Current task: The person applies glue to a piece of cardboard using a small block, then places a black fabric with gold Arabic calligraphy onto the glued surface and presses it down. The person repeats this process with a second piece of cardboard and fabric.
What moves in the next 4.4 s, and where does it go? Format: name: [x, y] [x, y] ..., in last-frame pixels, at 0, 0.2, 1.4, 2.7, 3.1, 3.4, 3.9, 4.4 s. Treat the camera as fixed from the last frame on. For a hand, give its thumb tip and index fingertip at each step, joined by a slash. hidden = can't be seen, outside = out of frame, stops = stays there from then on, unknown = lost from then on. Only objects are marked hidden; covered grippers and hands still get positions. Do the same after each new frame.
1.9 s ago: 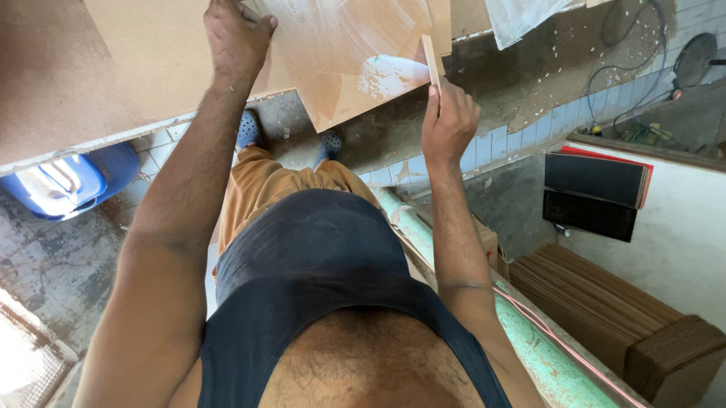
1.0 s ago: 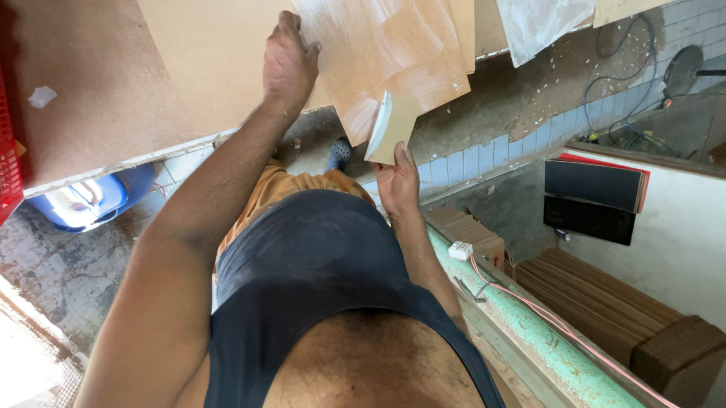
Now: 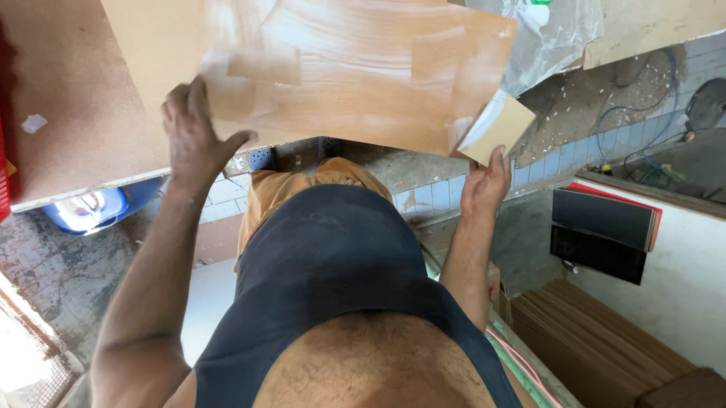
glue-coated brown cardboard sheet: [357, 70] [289, 60] [288, 62] [302, 80] stops
small tan glue spreader block: [497, 128] [450, 94] [458, 76] [480, 79] stops
black fabric with gold Arabic calligraphy: hidden hidden outside outside outside outside outside [313, 215]
left hand: [254, 139]/[202, 77] [216, 178]/[161, 133] [131, 185]/[65, 153] outside outside [66, 211]/[33, 212] [159, 250]/[92, 183] [120, 193]/[116, 195]
right hand: [503, 151]/[497, 137] [468, 110]/[463, 98] [448, 99]/[434, 99] [306, 131]/[302, 136] [187, 117]/[191, 115] outside [175, 172]/[177, 152] [448, 205]/[459, 197]

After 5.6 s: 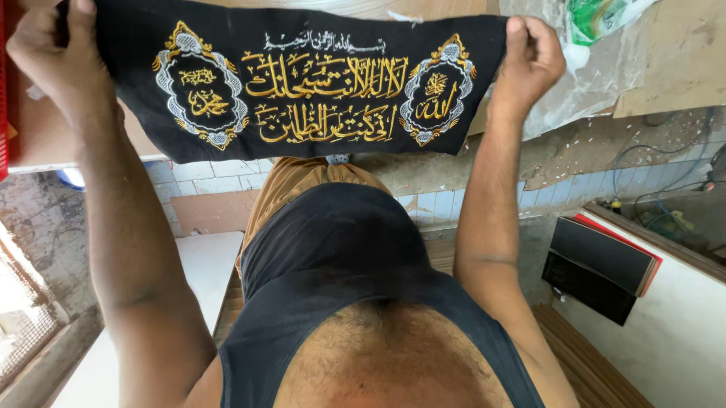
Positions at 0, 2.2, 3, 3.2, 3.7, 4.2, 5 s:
black fabric with gold Arabic calligraphy: [315, 85] [311, 61] [310, 61] [303, 57] [307, 51] stops
left hand: [87, 15]/[81, 32] [131, 53]/[116, 44] [134, 65]/[92, 46] [181, 52]/[131, 16] [228, 49]/outside [225, 44]/outside [225, 42]/outside
right hand: [515, 22]/[516, 23] [482, 68]/[494, 57] [470, 79]/[491, 67] [431, 45]/[473, 12] [400, 47]/outside [401, 47]/outside [259, 105]/[288, 25]

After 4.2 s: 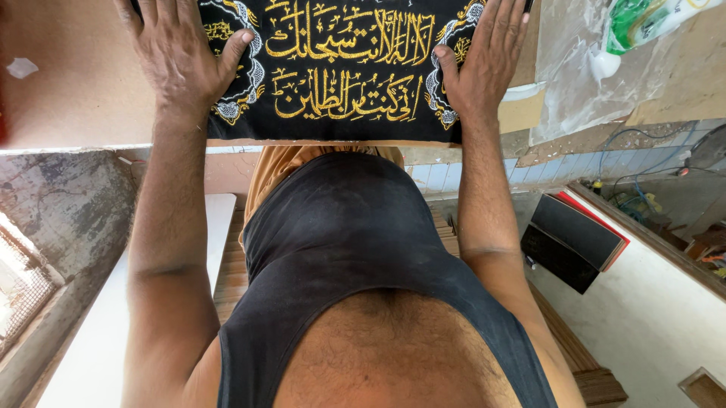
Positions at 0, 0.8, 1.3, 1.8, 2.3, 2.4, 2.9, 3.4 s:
left hand: [247, 39]/outside [246, 35]/outside [254, 30]/outside [257, 28]/outside [293, 43]/outside [331, 66]/outside [355, 83]/[321, 16] [152, 16]/outside
right hand: [435, 49]/outside [282, 109]/[315, 17] [426, 25]/outside [409, 70]/[473, 12] [429, 56]/[499, 9] [424, 46]/outside [350, 56]/[416, 2] [350, 49]/outside

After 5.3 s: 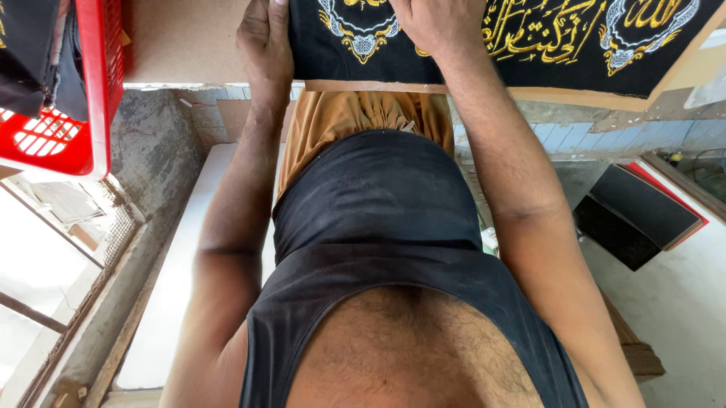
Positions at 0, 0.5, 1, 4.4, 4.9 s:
black fabric with gold Arabic calligraphy: [499, 25] [502, 22] outside [520, 5] [515, 7]
left hand: outside/[290, 15] outside/[282, 15] [289, 31]/[289, 56] unknown

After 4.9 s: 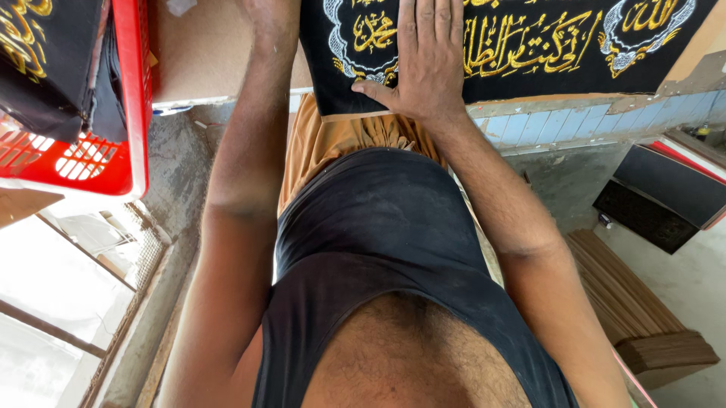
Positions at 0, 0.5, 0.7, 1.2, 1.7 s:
black fabric with gold Arabic calligraphy: [499, 25] [509, 27] [512, 28] [509, 32] [508, 39]
right hand: [354, 86]/outside [359, 83]/outside [361, 82]/outside [364, 85]/outside [373, 82]/[415, 7]

